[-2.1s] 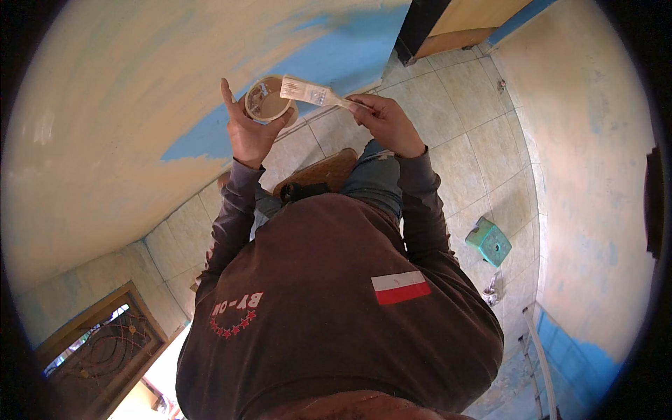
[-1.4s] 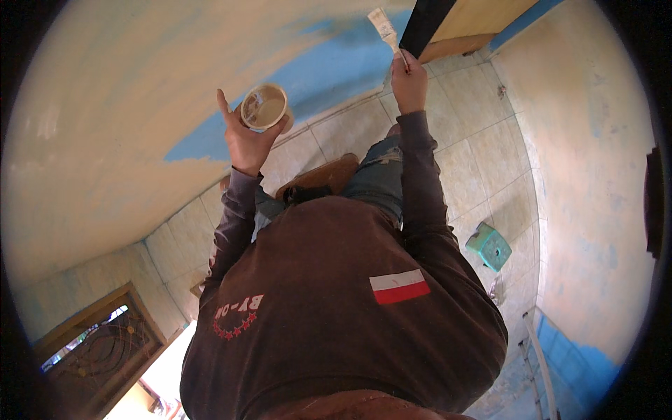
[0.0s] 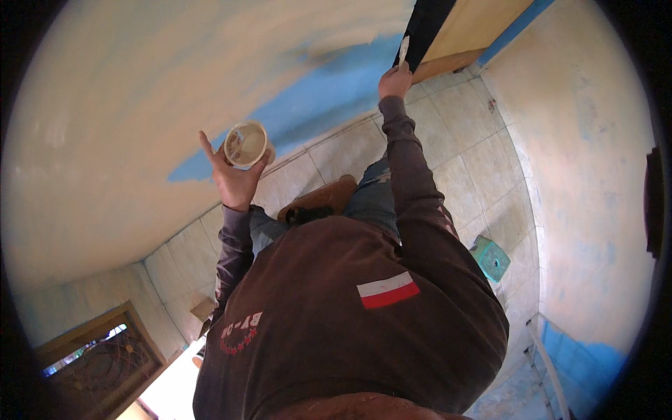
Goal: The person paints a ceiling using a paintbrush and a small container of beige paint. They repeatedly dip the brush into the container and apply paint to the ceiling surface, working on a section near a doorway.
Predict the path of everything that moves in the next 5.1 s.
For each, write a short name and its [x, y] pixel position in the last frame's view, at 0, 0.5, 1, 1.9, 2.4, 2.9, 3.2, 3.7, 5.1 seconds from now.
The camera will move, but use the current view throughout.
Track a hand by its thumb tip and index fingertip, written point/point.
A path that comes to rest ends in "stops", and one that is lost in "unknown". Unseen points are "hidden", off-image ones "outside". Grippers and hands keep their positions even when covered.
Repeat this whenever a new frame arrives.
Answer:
paintbrush: [403, 54] [346, 62] [297, 84] [332, 66] [378, 59] [352, 52] [307, 77] [422, 37] [414, 47]
right hand: [393, 68]/[400, 64] [336, 82]/[350, 66] [297, 110]/[304, 91] [323, 92]/[335, 77] [372, 78]/[380, 64] [343, 75]/[354, 59] [307, 105]/[314, 86] [413, 51]/[422, 41] [407, 60]/[416, 52]

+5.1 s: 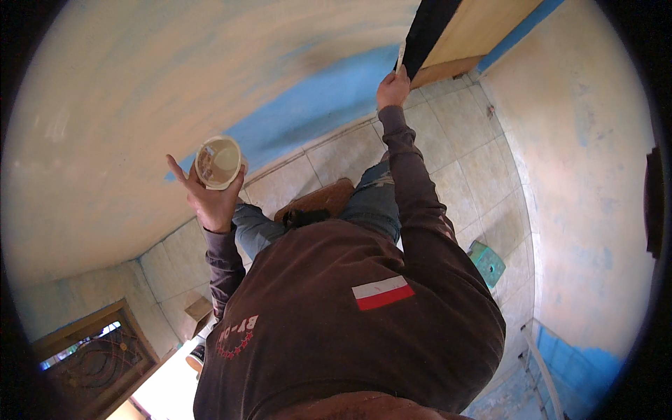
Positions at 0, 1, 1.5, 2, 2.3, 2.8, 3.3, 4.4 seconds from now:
paintbrush: [401, 58] [358, 83] [415, 30] [360, 44] [318, 57] [311, 84] [263, 92] [332, 79]
right hand: [393, 72]/[403, 64] [355, 103]/[361, 90] [408, 42]/[415, 38] [349, 58]/[361, 45] [308, 80]/[320, 62] [313, 104]/[318, 82] [261, 126]/[270, 101] [321, 97]/[332, 76]

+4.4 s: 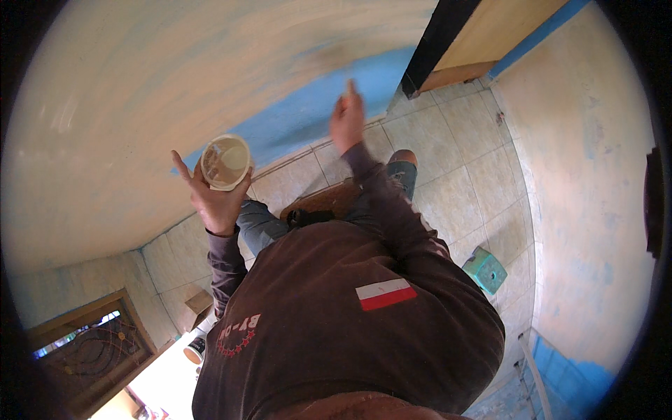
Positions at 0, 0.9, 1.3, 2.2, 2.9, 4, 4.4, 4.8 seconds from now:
paintbrush: [350, 84] [294, 92] [326, 91] [333, 64] [402, 45] [416, 40] [440, 38] [430, 38]
right hand: [338, 102]/[350, 81] [285, 118]/[299, 94] [320, 112]/[329, 89] [326, 85]/[339, 64] [390, 54]/[404, 43] [412, 49]/[417, 39] [436, 44]/[439, 39] [427, 45]/[432, 38]

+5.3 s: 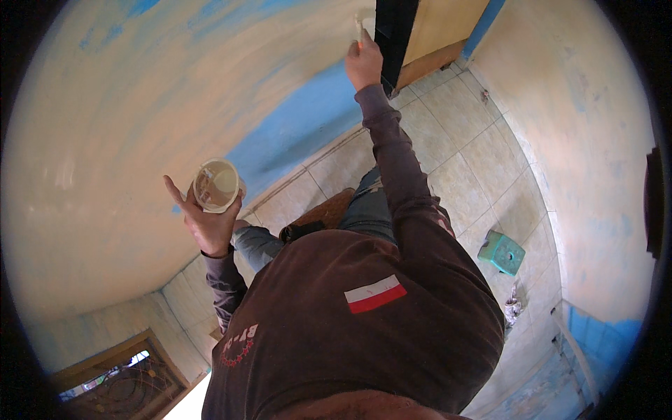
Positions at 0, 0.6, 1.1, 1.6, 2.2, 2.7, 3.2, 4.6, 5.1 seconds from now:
paintbrush: [360, 31] [377, 28] [325, 61] [276, 96] [321, 90] [321, 103] [341, 55] [291, 77] [310, 83]
left hand: [238, 190]/[162, 177] [238, 191]/[164, 177] [240, 190]/[164, 178] [241, 191]/[165, 179] [246, 192]/[175, 176] stops
right hand: [352, 43]/[364, 25] [367, 39]/[378, 29] [321, 77]/[328, 52] [278, 121]/[283, 94] [356, 96]/[352, 100] [338, 121]/[326, 120] [335, 74]/[349, 63] [281, 93]/[294, 81] [309, 109]/[311, 100]

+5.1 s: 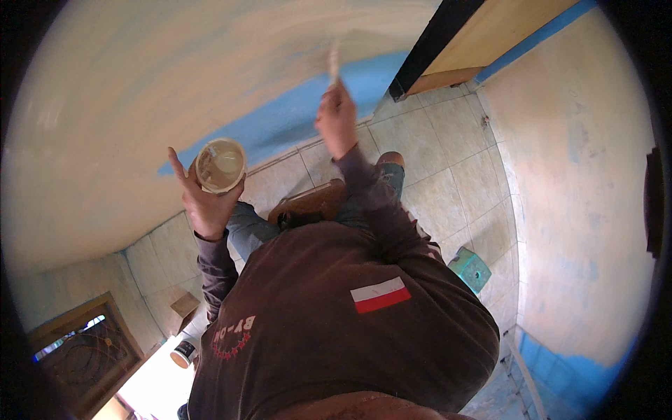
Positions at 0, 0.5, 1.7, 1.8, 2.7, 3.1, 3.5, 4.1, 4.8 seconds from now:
small round paint container: [220, 166] [222, 162] [221, 164] [223, 162] [225, 163] [225, 165] [230, 165] [248, 169] [257, 176]
paintbrush: [334, 67] [425, 40] [401, 41] [419, 41] [346, 63] [408, 59] [336, 91] [283, 151] [258, 156]
left hand: [240, 174]/[167, 151] [242, 171]/[166, 146] [241, 175]/[165, 141] [243, 173]/[166, 138] [243, 174]/[169, 138] [243, 175]/[167, 143] [250, 176]/[179, 140] [266, 185]/[206, 139] [272, 197]/[218, 142]
right hand: [327, 94]/[329, 85] [415, 48]/[413, 47] [390, 49]/[401, 44] [406, 51]/[417, 45] [336, 81]/[352, 63] [398, 69]/[394, 62] [357, 104]/[351, 108] [311, 142]/[314, 140] [250, 160]/[266, 151]

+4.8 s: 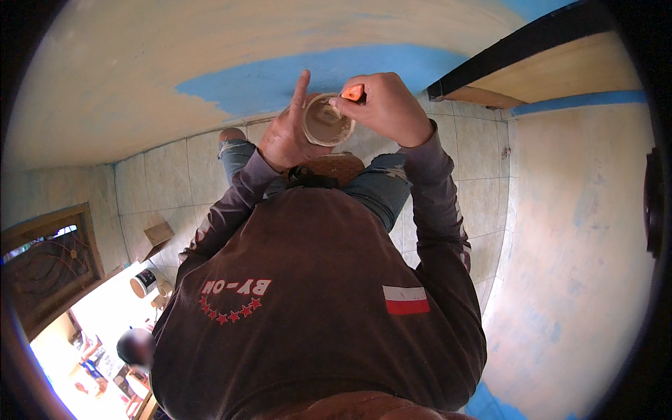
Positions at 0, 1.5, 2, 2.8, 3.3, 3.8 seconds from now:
small round paint container: [328, 121] [323, 101] [331, 72] [314, 75] [299, 87] [296, 92]
paintbrush: [342, 102] [368, 103] [390, 66] [439, 52] [407, 69] [366, 73]
left hand: [331, 147]/[302, 72] [335, 121]/[287, 54] [347, 92]/[292, 27] [328, 91]/[270, 36] [316, 103]/[258, 52] [311, 109]/[252, 61]
right hand: [335, 103]/[350, 100] [394, 123]/[388, 118] [409, 96]/[404, 85] [454, 70]/[458, 64] [422, 93]/[423, 85] [383, 89]/[383, 82]

